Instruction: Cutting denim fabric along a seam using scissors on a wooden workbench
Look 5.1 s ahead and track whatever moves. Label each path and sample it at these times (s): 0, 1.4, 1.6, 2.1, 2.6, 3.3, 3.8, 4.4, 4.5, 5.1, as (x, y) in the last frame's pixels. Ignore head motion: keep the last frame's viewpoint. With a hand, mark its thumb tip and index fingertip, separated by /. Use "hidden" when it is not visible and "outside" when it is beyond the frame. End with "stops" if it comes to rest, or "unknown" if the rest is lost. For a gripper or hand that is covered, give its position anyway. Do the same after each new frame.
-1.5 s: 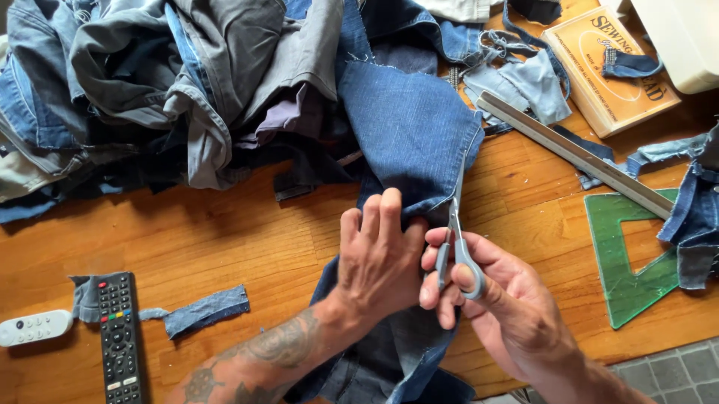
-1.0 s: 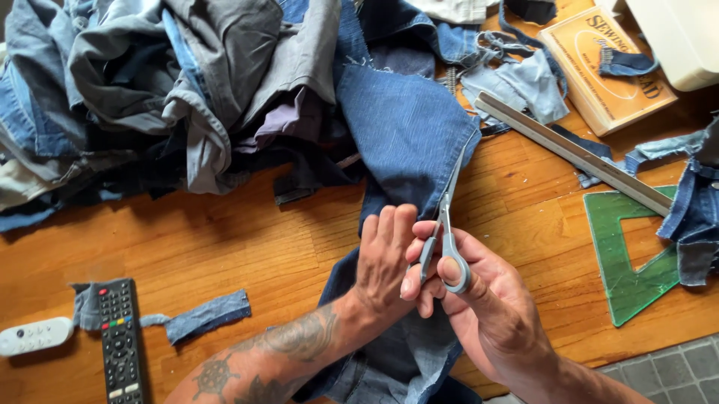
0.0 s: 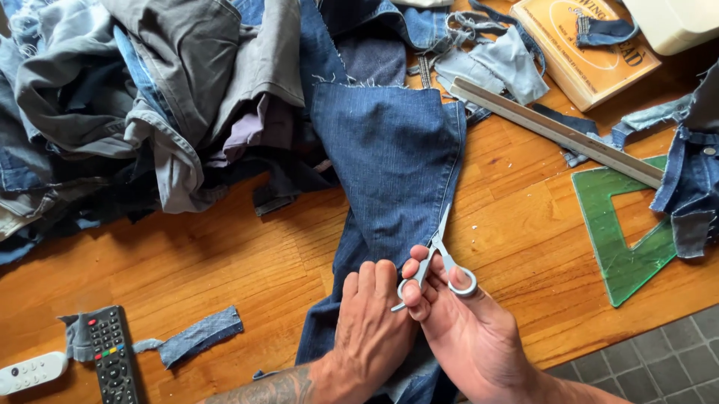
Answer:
gray-handled scissors: (437, 244) (406, 289) (398, 291) (406, 309) (395, 316) (389, 320) (376, 327) (389, 329) (390, 334) (373, 336)
blue denim jeans leg: (388, 241) (375, 262) (372, 270) (345, 306) (329, 322) (333, 323) (327, 331) (320, 337) stops
left hand: (411, 290)/(410, 286) (406, 314)/(393, 320) (390, 365)/(404, 351) (368, 322)/(387, 276) (363, 318)/(366, 270) (367, 313)/(380, 245) (357, 335)/(380, 254) (345, 330)/(338, 273) (341, 317)/(329, 284) (351, 331)/(347, 304)
right hand: (456, 273)/(420, 260) (424, 364)/(384, 297) (425, 347)/(384, 294) (439, 384)/(400, 324) (432, 391)/(387, 333) (413, 388)/(381, 335) (398, 399)/(369, 342) (411, 397)/(377, 336) outside/(378, 344) outside/(361, 349)

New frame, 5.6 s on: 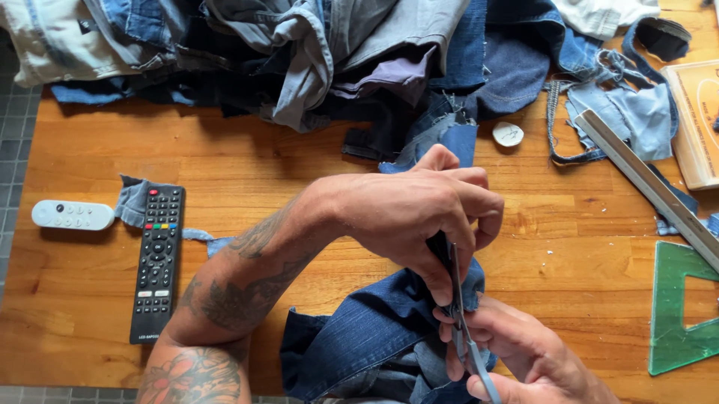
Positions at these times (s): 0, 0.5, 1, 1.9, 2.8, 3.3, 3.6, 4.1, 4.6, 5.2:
gray-handled scissors: (462, 320) (468, 320) (462, 320) (465, 327) (457, 325) (461, 329) (461, 329) (459, 326) (473, 332) (488, 318)
blue denim jeans leg: (413, 294) (413, 293) (408, 295) (412, 300) (403, 304) (409, 303) (406, 305) (401, 307) (410, 304) (430, 301)
left hand: (445, 311)/(451, 289) (446, 293)/(456, 273) (445, 307)/(449, 284) (440, 291)/(444, 283) (435, 309)/(441, 307) (425, 299)/(439, 270) (440, 307)/(436, 300) (437, 311)/(434, 312) (429, 308)/(453, 267) (449, 283)/(472, 200)
right hand: (474, 384)/(441, 328) (479, 387)/(449, 323) (474, 386)/(449, 322) (475, 392)/(446, 342) (470, 386)/(440, 339) (474, 387)/(446, 348) (473, 396)/(445, 352) (473, 391)/(446, 345) (482, 387)/(457, 336) (497, 389)/(473, 328)

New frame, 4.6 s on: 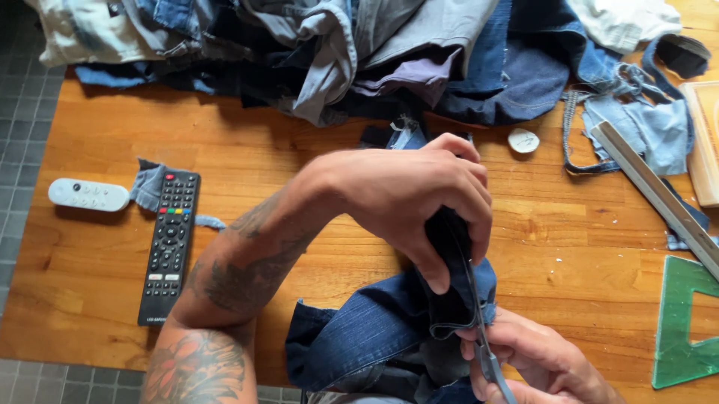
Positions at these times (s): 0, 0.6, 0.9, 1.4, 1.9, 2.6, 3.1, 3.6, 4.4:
gray-handled scissors: (482, 332) (499, 318) (502, 318) (506, 314) (502, 313) (489, 305) (505, 303) (497, 308) (497, 308)
blue denim jeans leg: (425, 297) (445, 295) (450, 295) (450, 294) (443, 297) (435, 297) (448, 297) (445, 299) (441, 296)
left hand: (444, 302)/(469, 264) (466, 279)/(493, 199) (486, 293)/(554, 226) (505, 284)/(555, 232) (497, 302)/(551, 254) (479, 308)/(518, 255) (506, 278)/(545, 236) (501, 290)/(539, 241) (495, 295)/(544, 240)
right hand: (488, 386)/(466, 335) (505, 388)/(483, 327) (506, 388)/(478, 327) (510, 389)/(481, 322) (511, 389)/(486, 321) (496, 374)/(475, 309) (507, 376)/(482, 308) (503, 380)/(471, 320) (508, 382)/(491, 311)

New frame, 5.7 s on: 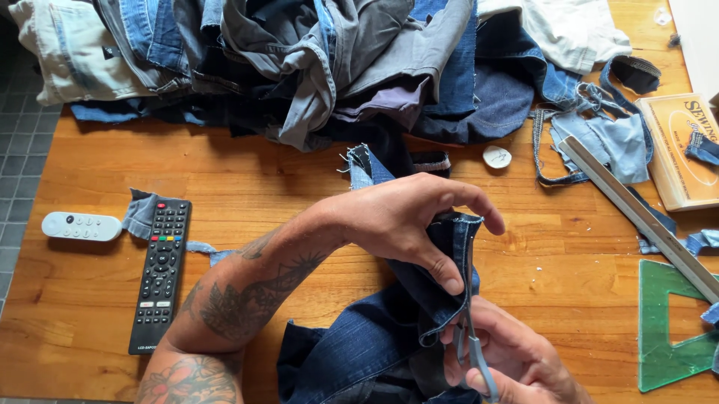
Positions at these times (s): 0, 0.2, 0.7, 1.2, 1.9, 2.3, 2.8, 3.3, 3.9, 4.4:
gray-handled scissors: (467, 314) (468, 310) (467, 310) (464, 313) (473, 303) (478, 301) (474, 300) (476, 293) (482, 283) (487, 282)
left hand: (458, 293)/(500, 231) (460, 296)/(498, 237) (457, 299)/(499, 235) (455, 308)/(496, 236) (458, 281)/(457, 269) (470, 280)/(454, 272) (465, 291)/(434, 271) (465, 293)/(436, 275) (465, 289)/(484, 263) (485, 264)/(473, 266)
right hand: (479, 379)/(448, 321) (485, 387)/(454, 315) (474, 378)/(448, 313) (473, 378)/(446, 314) (478, 371)/(452, 298) (490, 373)/(454, 300) (486, 371)/(461, 300) (482, 363)/(478, 286) (488, 352)/(461, 289) (487, 350)/(461, 283)

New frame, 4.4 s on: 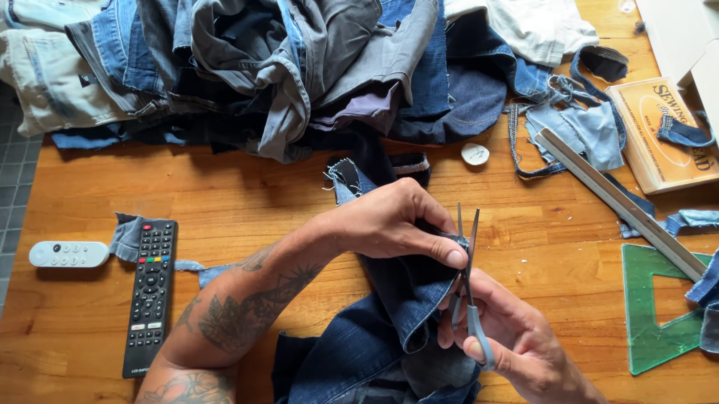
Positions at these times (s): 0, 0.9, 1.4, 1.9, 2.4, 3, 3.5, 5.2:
gray-handled scissors: (466, 279) (467, 271) (467, 269) (470, 265) (532, 288) (541, 241) (539, 257) hidden
blue denim jeans leg: (402, 305) (401, 304) (403, 302) (403, 303) (410, 301) (407, 313) (379, 277) (417, 192)
left hand: (461, 262)/(451, 265) (460, 261)/(445, 264) (461, 258)/(447, 266) (459, 258)/(447, 260) (462, 201)/(471, 195) (409, 228)/(395, 238) (219, 147)/(216, 151) (198, 128)/(179, 132)
right hand: (470, 347)/(443, 283) (473, 337)/(450, 273) (474, 338)/(455, 270) (474, 329)/(453, 267) (501, 305)/(509, 294) (493, 232)/(490, 226) (549, 276)/(577, 293) unknown

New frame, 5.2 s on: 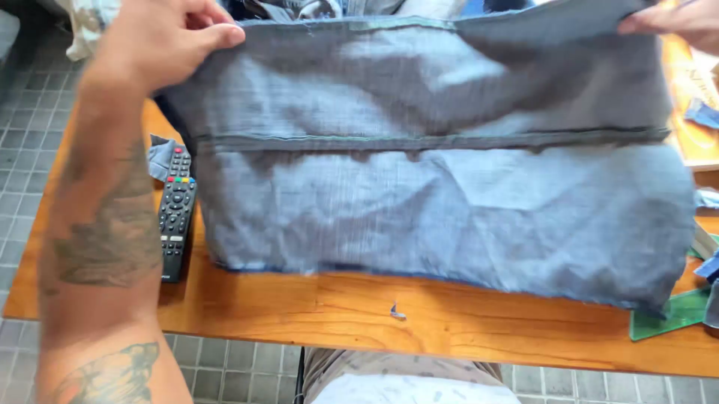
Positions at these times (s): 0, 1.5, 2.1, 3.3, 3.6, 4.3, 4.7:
gray-handled scissors: hidden (540, 297) (621, 309) (654, 308) (661, 308) (560, 353) (641, 345)
blue denim jeans leg: (433, 146) (420, 151) (424, 150) (426, 152) (423, 149) (414, 153) (411, 154)
left hand: (238, 35)/(220, 38) (332, 288)/(315, 243) (226, 252)/(231, 247) (184, 243)/(190, 254) (194, 233)/(202, 230) (327, 322)/(317, 251) (251, 291)/(224, 233)

